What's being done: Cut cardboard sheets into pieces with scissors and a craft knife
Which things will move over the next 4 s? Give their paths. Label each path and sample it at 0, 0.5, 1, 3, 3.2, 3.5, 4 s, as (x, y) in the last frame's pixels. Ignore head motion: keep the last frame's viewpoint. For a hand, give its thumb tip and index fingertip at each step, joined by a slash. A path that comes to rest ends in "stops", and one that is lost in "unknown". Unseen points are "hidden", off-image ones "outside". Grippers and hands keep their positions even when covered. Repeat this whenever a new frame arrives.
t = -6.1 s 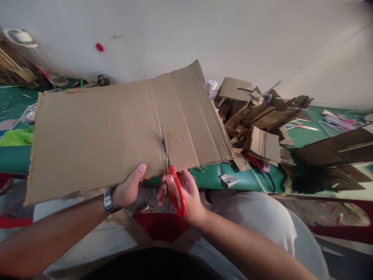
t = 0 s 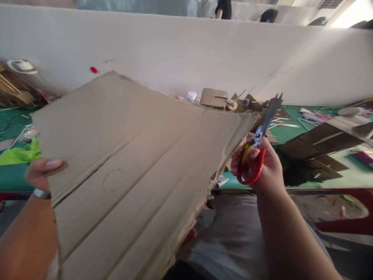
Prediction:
large brown cardboard sheet: hidden (133, 182) (153, 127) (142, 67) (170, 74) (183, 101) (184, 120)
red-handled scissors: (256, 144) (216, 154) (230, 144) (176, 182) (179, 192) (175, 202) (176, 209)
right hand: (249, 147)/(246, 145) (201, 170)/(209, 154) (201, 154)/(216, 144) (163, 202)/(168, 183) (165, 212)/(168, 193) (162, 217)/(166, 202) (169, 210)/(161, 203)

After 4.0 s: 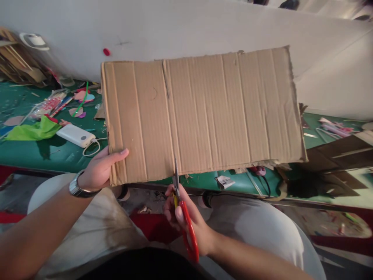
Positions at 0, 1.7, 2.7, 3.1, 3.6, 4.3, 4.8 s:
large brown cardboard sheet: (201, 115) (207, 116) (201, 95) (193, 94) (196, 96) (204, 102) (203, 104)
red-handled scissors: (182, 206) hidden (171, 198) (176, 194) (177, 191) (178, 193) (177, 196)
left hand: (131, 149)/(131, 140) (127, 148)/(129, 142) (118, 142)/(117, 130) (121, 143)/(117, 130) (125, 148)/(126, 137) (127, 152)/(130, 139) (128, 152)/(131, 138)

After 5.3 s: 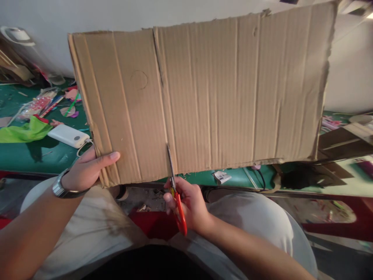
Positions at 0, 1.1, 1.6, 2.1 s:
large brown cardboard sheet: (201, 97) (201, 89) (122, 52) hidden
red-handled scissors: (175, 193) (182, 195) (184, 181) (215, 160)
left hand: (123, 149)/(125, 136) (122, 154)/(122, 134) (83, 123)/(81, 110) unknown
right hand: (159, 196)/(164, 191) (163, 192)/(166, 188) (171, 185)/(175, 172) (213, 167)/(211, 155)

